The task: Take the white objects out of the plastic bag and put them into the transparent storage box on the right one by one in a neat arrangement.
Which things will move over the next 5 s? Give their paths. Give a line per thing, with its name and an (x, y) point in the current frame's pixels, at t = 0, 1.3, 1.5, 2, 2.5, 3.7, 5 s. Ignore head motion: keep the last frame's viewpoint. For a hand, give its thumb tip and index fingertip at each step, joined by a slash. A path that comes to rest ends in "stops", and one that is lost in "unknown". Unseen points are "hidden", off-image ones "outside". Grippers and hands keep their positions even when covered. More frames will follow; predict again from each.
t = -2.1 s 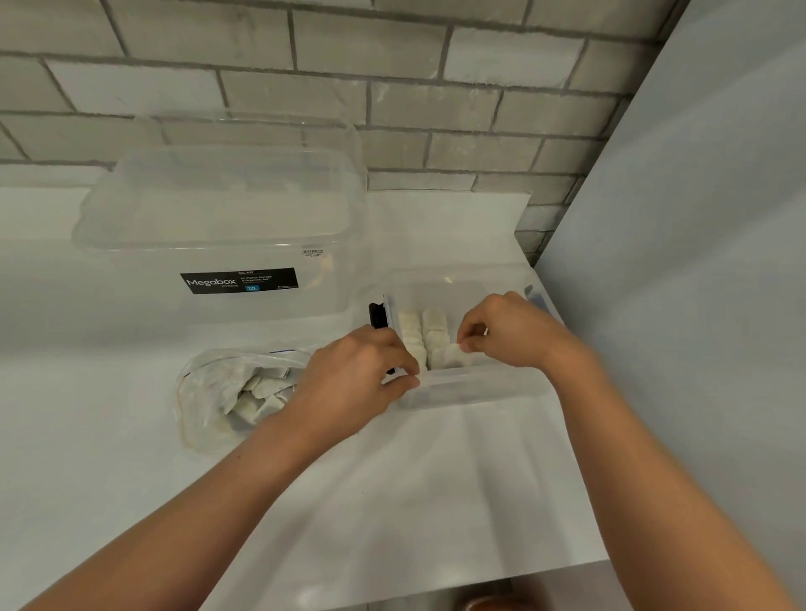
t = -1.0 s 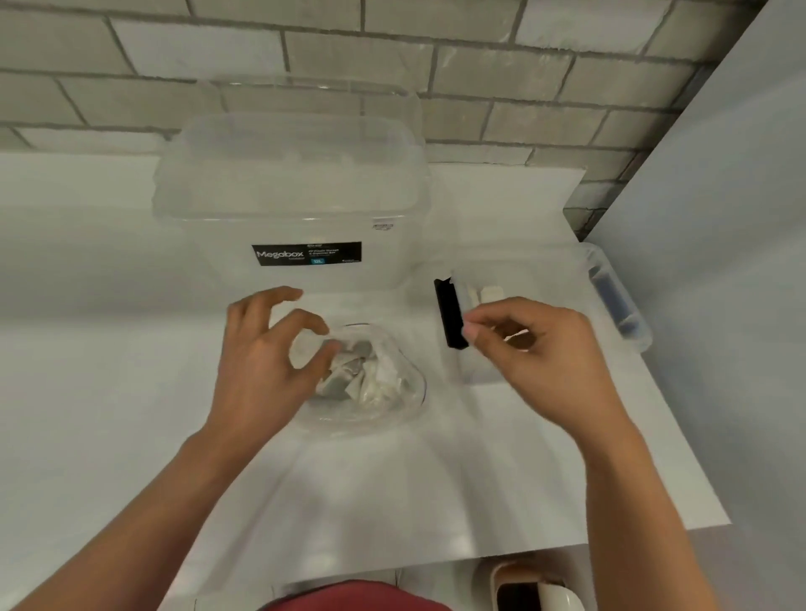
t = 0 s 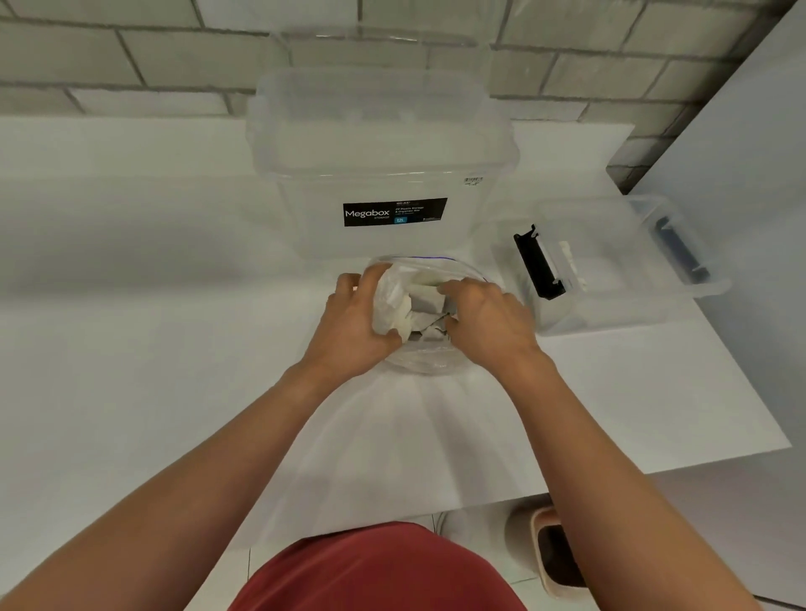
small white sachet: hidden (468, 271) (468, 273) (516, 269) (628, 253) (590, 255) (586, 251)
left hand: (400, 333)/(391, 266) (482, 331)/(473, 318) (472, 288)/(474, 287) (515, 298)/(513, 260) (598, 282)/(588, 235) (600, 296)/(590, 290) (382, 335)/(375, 278)
right hand: (457, 315)/(443, 292) (499, 281)/(497, 278) (492, 291)/(494, 285) (522, 286)/(523, 269) (641, 241)/(633, 240) (597, 238)/(596, 232) (451, 321)/(446, 330)

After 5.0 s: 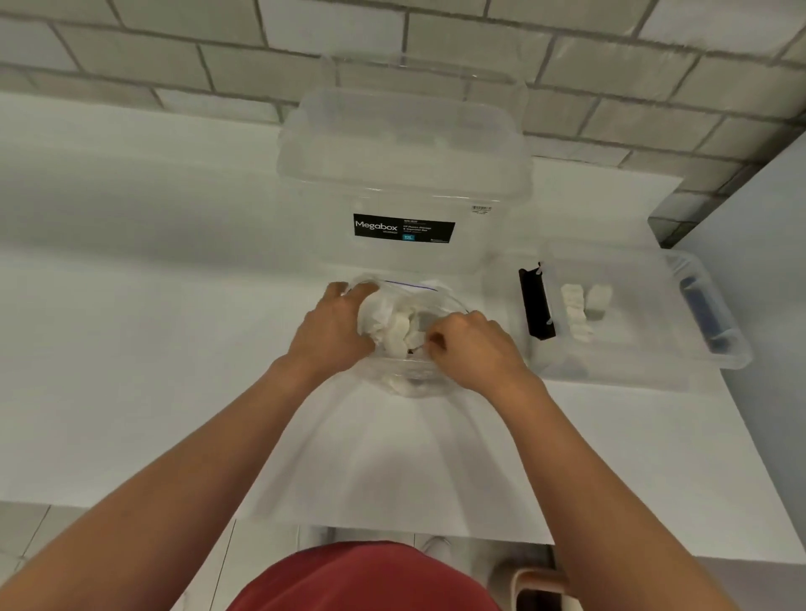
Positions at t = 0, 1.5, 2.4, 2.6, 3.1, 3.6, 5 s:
clear plastic zip bag: (408, 334) (439, 343) stops
small white sachet: hidden (451, 307) (491, 285) (572, 276) (627, 307) (605, 307) (602, 302)
small white sachet: hidden (433, 282) (431, 281) (455, 283) (496, 288) (507, 302) (619, 327)
left hand: (369, 343)/(374, 288) (425, 352)/(411, 313) (428, 281)/(432, 275) (454, 298)/(456, 281) (494, 310)/(496, 285) (505, 321)/(506, 302) (592, 341)/(588, 339)
right hand: (437, 342)/(432, 351) (469, 308)/(466, 299) (525, 287)/(517, 278) (598, 273)/(587, 265) (637, 298)/(622, 300) (615, 290)/(599, 294) (632, 313)/(621, 316)

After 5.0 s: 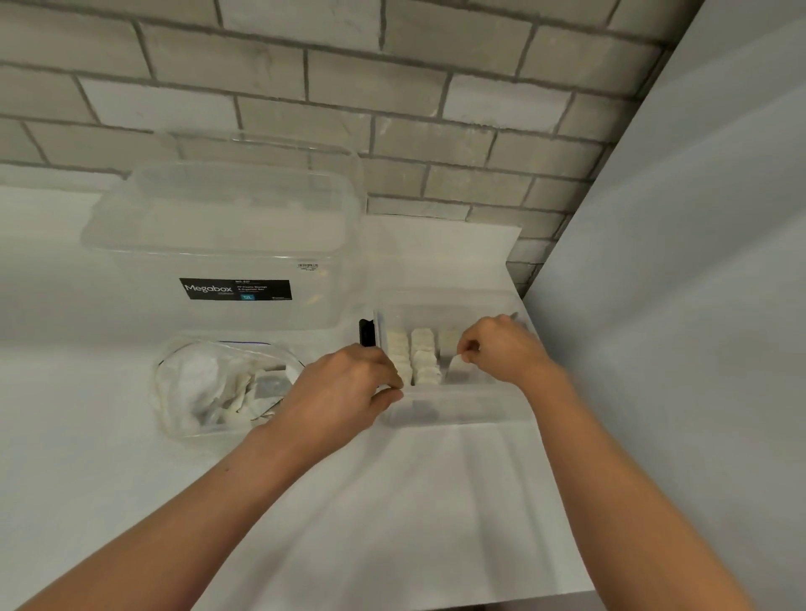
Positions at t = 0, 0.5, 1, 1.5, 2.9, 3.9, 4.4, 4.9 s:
clear plastic zip bag: (227, 391) (227, 391) (227, 391) (235, 402) (205, 411) (250, 410) stops
small white sachet: (460, 367) (450, 351) stops
small white sachet: hidden hidden hidden hidden hidden (268, 399) (225, 399) (255, 395)
small white sachet: hidden hidden hidden hidden hidden (242, 393) (225, 352) (226, 359)
left hand: (402, 385)/(403, 383) (401, 384)/(403, 376) (214, 385)/(204, 370) (194, 416)/(212, 352) (200, 388)/(215, 369) (227, 375)/(248, 364) (201, 363)/(195, 356) (222, 355)/(230, 334)
right hand: (469, 352)/(461, 356) (458, 339)/(456, 330) (322, 371)/(314, 362) (286, 393)/(283, 389) (280, 385)/(271, 378) (295, 388)/(279, 382) (253, 388)/(234, 384) (274, 379)/(257, 381)

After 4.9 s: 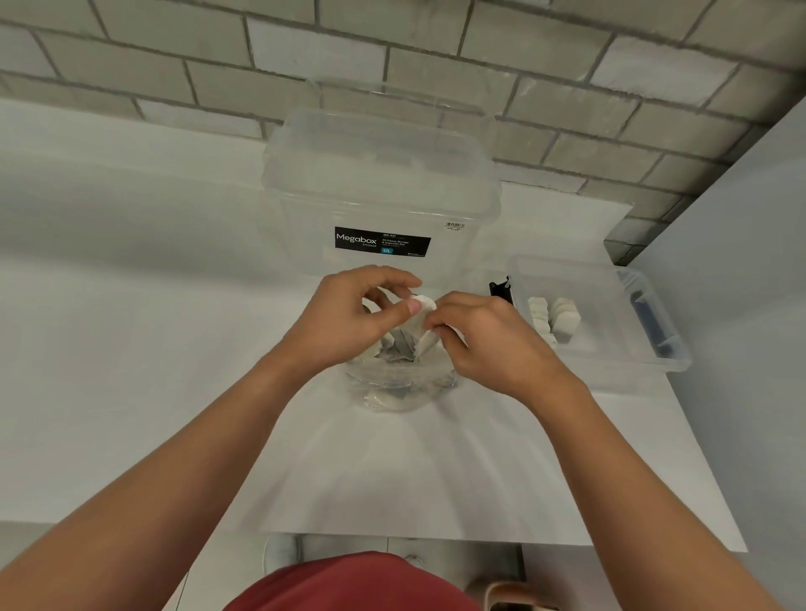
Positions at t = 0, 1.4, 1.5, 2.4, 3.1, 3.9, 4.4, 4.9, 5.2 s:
clear plastic zip bag: (401, 359) (401, 359) (401, 359) (401, 359) (401, 359) (401, 359) (401, 359) (385, 353) (394, 369)
small white sachet: (427, 341) (568, 327) (567, 328) hidden hidden hidden hidden hidden hidden
small white sachet: (419, 306) (487, 294) (496, 300) (605, 335) (574, 339) (596, 328) hidden hidden hidden
left hand: (418, 302)/(422, 283) (481, 282)/(480, 278) (494, 290)/(494, 286) (614, 329)/(611, 302) (559, 354)/(567, 357) (469, 362)/(480, 346) (353, 365)/(347, 329) (342, 351)/(352, 331) (339, 359)/(368, 362)
right hand: (445, 329)/(428, 329) (589, 316)/(578, 321) (586, 316)/(578, 318) (620, 321)/(610, 323) (587, 326)/(582, 331) (600, 326)/(598, 324) (400, 354)/(395, 365) (395, 376)/(434, 331) (430, 393)/(428, 371)

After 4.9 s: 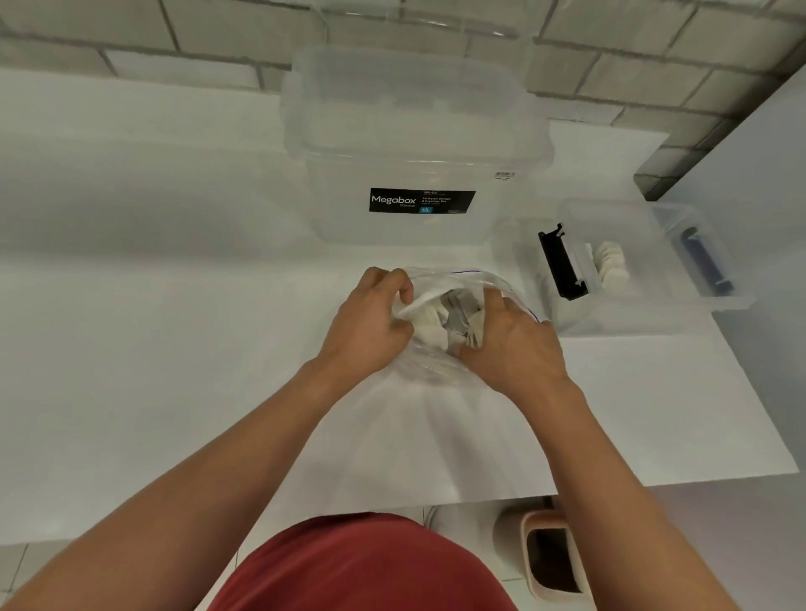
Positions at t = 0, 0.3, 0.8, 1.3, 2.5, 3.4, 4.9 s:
clear plastic zip bag: (443, 322) (452, 337) (436, 325) (456, 330) (479, 332) (508, 334) (493, 346)
small white sachet: hidden hidden (426, 342) (476, 322) (592, 261) (610, 288) (651, 281)
left hand: (397, 325)/(408, 303) (394, 333)/(424, 333) (400, 346)/(417, 315) (453, 330)/(439, 318) (431, 314)/(421, 321) (467, 329)/(457, 303) (491, 333)/(490, 289)
right hand: (454, 345)/(488, 293) (492, 358)/(484, 336) (450, 341)/(447, 340) (508, 324)/(494, 312) (638, 256)/(634, 245) (626, 281)/(619, 279) (515, 300)/(498, 285)

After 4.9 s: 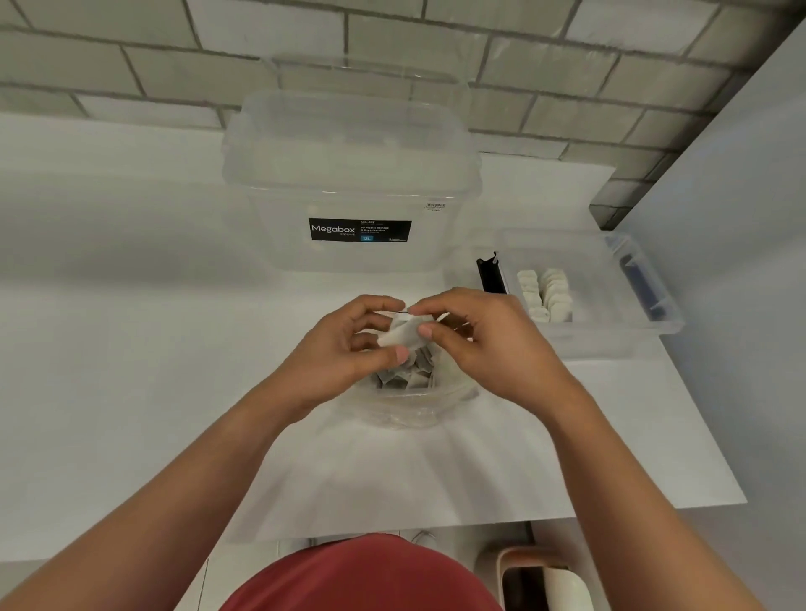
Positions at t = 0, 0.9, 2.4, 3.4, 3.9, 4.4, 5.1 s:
small white sachet: (413, 330) (448, 324) (575, 310) hidden hidden hidden hidden
small white sachet: (397, 336) (433, 312) (514, 315) (579, 295) (590, 298) (578, 306) (563, 317)
left hand: (405, 355)/(406, 313) (458, 345)/(460, 321) (527, 341)/(527, 327) (578, 316)/(577, 306) (570, 331)/(557, 314) (550, 322)/(549, 319) (398, 325)/(385, 302)
right hand: (426, 324)/(410, 309) (463, 316)/(455, 314) (586, 307)/(583, 305) (609, 280)/(599, 264) (608, 287)/(604, 286) (578, 322)/(569, 327) (474, 341)/(461, 328)

